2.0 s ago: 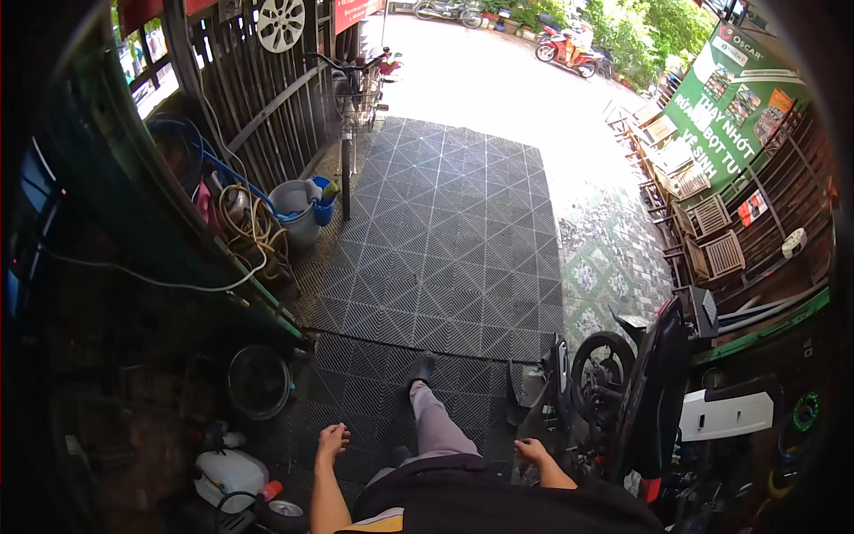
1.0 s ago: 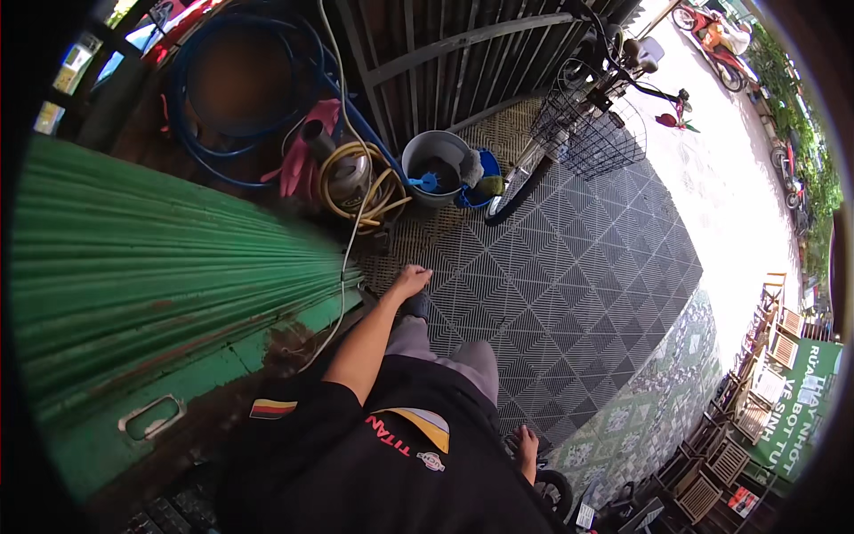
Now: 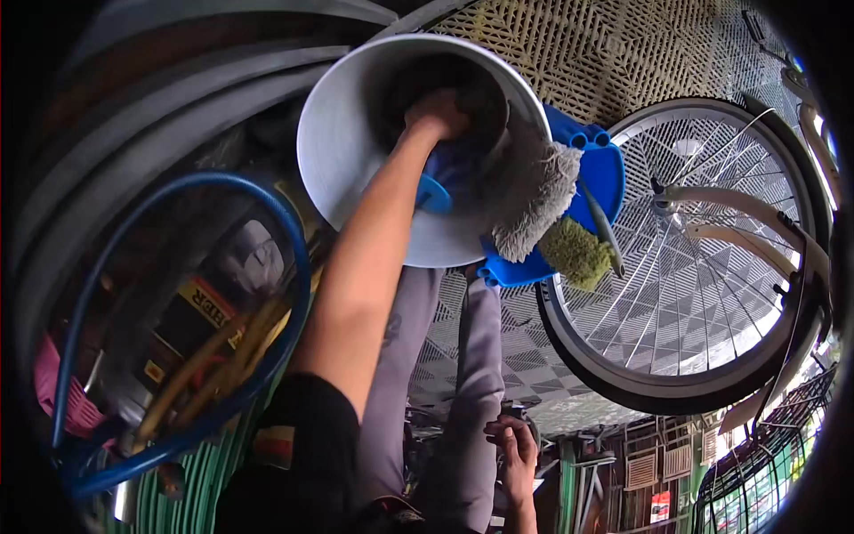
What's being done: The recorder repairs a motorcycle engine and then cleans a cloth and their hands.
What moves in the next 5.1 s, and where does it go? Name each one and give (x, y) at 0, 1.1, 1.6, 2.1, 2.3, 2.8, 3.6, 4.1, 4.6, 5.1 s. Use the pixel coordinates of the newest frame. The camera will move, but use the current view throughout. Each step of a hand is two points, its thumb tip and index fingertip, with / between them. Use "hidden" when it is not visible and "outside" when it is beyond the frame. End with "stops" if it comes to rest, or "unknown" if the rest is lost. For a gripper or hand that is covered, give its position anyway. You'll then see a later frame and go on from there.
green cloth: (451, 107) (420, 138) (358, 119) (336, 163) (373, 103) (382, 158) (408, 142) (366, 143) (434, 84) (370, 170)
left hand: (465, 122)/(457, 103) (372, 141)/(408, 131) (344, 141)/(387, 107) (329, 119)/(382, 87) (330, 131)/(371, 109) (351, 114)/(411, 107) (420, 95)/(414, 120) (362, 133)/(404, 122) (391, 132)/(450, 125) (393, 121)/(443, 102)
right hand: (511, 430)/(503, 423) (432, 143)/(444, 125) (362, 122)/(398, 102) (317, 207)/(362, 165) (386, 100)/(424, 91) (358, 177)/(389, 150) (427, 134)/(402, 121) (368, 179)/(404, 121) (411, 103)/(435, 94) (362, 218)/(397, 146)

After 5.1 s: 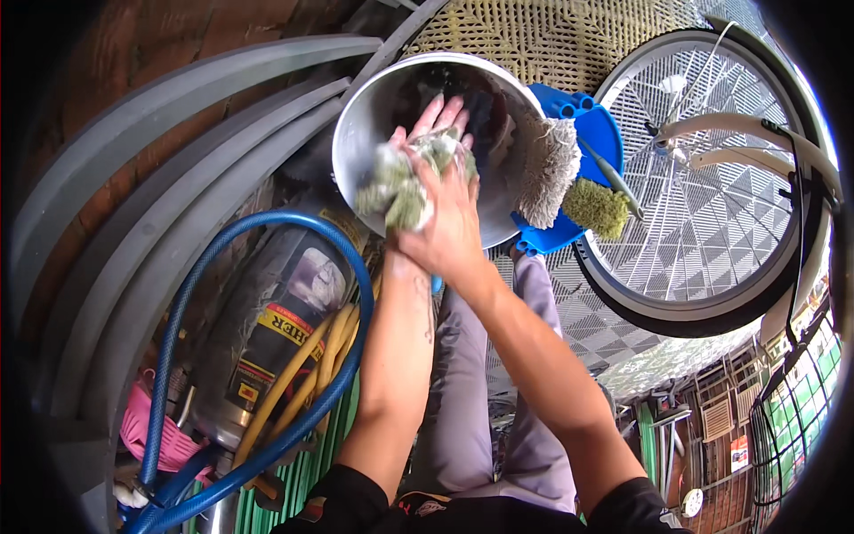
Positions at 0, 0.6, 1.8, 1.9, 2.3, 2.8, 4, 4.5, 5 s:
green cloth: (411, 180) (397, 212) (441, 132) (427, 124) (418, 114) (454, 130) (380, 107) (381, 109) (325, 190)
left hand: (418, 135)/(454, 107) (438, 159)/(449, 128) (474, 145)/(437, 132) (457, 136)/(433, 132) (400, 118)/(406, 131) (444, 96)/(446, 91) (349, 130)/(378, 110) (357, 151)/(380, 131) (385, 135)/(392, 106)
right hand: (415, 221)/(428, 155) (376, 245)/(377, 213) (429, 104)/(415, 109) (430, 114)/(415, 106) (416, 128)/(397, 134) (464, 107)/(467, 92) (359, 142)/(369, 117) (368, 144)/(374, 118) (333, 216)/(327, 171)

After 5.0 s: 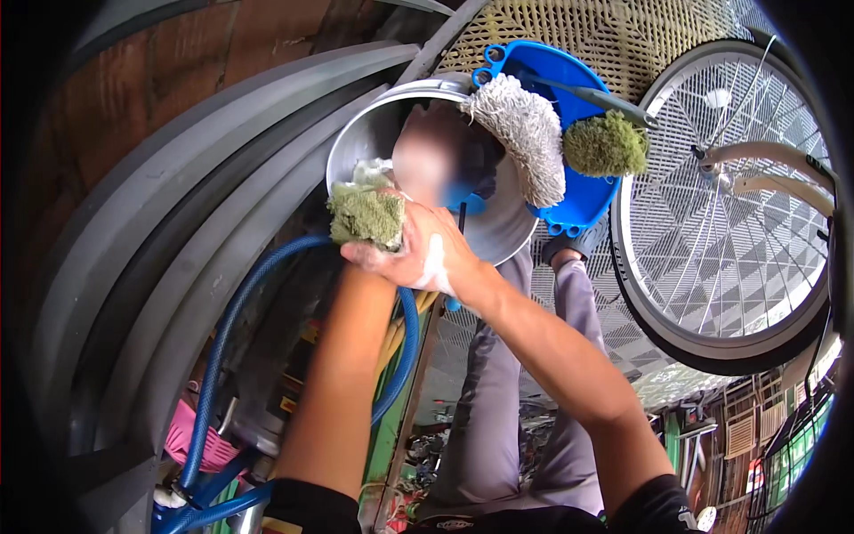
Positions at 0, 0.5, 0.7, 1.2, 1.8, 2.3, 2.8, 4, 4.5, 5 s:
green cloth: (367, 214) (389, 159) (430, 161) (462, 137) (422, 182) hidden hidden hidden hidden hidden
left hand: (428, 143)/(435, 111) (397, 137)/(422, 140) (412, 135)/(431, 133) (492, 143)/(440, 127) (349, 185)/(387, 151) (487, 409)/(463, 386) (454, 460)/(450, 465) (374, 403)/(373, 399) (323, 307)/(327, 302) (325, 298)/(329, 298)
right hand: (376, 236)/(369, 187) (417, 174)/(412, 156) (434, 132)/(410, 143) (473, 136)/(450, 128) (400, 266)/(395, 221) (511, 390)/(495, 380) (452, 460)/(448, 457) (375, 379)/(370, 373) (300, 393)/(291, 393) (299, 365)/(297, 364)

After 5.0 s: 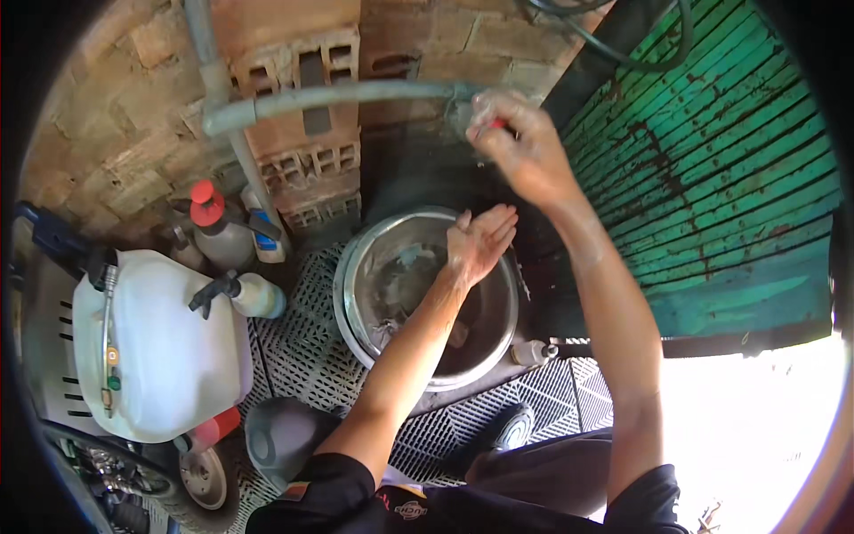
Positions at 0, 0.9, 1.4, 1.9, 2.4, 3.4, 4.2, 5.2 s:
left hand: (469, 209)/(506, 206) (490, 256)/(478, 232) (474, 236)/(475, 232) (489, 223)/(484, 223) (536, 275)/(520, 274) (475, 226)/(482, 220) (472, 213)/(475, 218) (485, 217)/(478, 220)
right hand: (482, 137)/(485, 132) (473, 235)/(455, 231) (437, 231)/(426, 228) (456, 226)/(441, 225) (450, 291)/(449, 280) (472, 227)/(465, 227) (474, 237)/(456, 232) (465, 240)/(462, 235)

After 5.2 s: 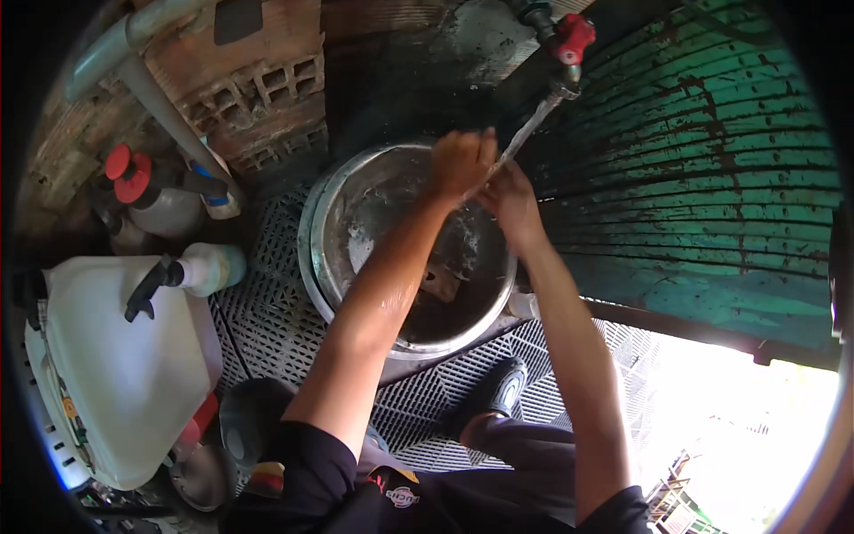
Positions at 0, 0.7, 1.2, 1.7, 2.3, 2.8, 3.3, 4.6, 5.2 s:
left hand: (498, 150)/(488, 152) (477, 143)/(494, 142) (515, 160)/(494, 131) (510, 154)/(501, 130) (541, 208)/(540, 198) (506, 137)/(493, 148) (498, 219)/(510, 199) (479, 160)/(491, 160) (474, 185)/(484, 184)
right hand: (472, 177)/(466, 169) (437, 207)/(442, 187) (511, 148)/(476, 132) (509, 158)/(486, 141) (428, 182)/(426, 176) (461, 174)/(452, 168) (485, 196)/(489, 201) (511, 149)/(501, 165) unknown

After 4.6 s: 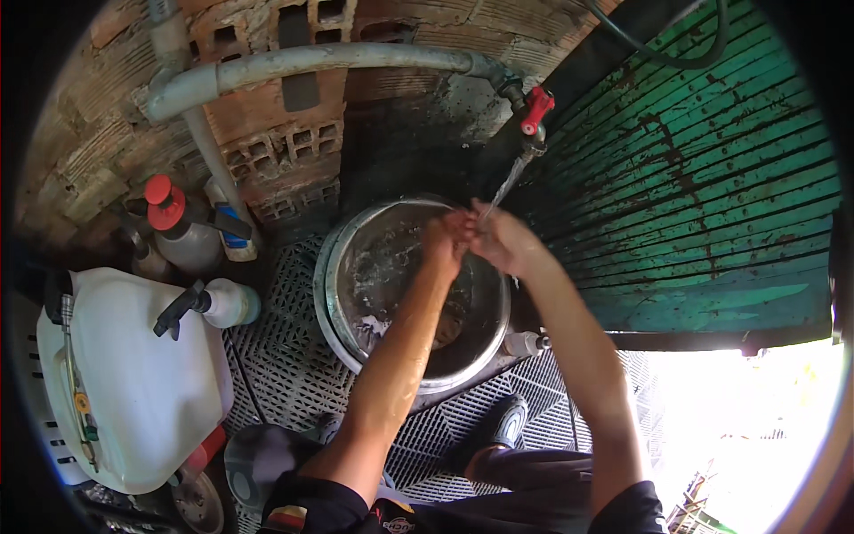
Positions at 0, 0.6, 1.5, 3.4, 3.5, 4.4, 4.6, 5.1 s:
left hand: (457, 214)/(467, 213) (453, 237)/(462, 236) (452, 210)/(455, 209) (448, 221)/(454, 224) (458, 206)/(467, 204) (549, 398)/(533, 383) (612, 462)/(585, 464) outside
right hand: (484, 202)/(476, 216) (600, 36)/(563, 73) (525, 184)/(514, 202) (491, 82)/(515, 23) (559, 114)/(574, 52) (522, 376)/(524, 328) (567, 438)/(553, 393) (632, 528)/(600, 515)

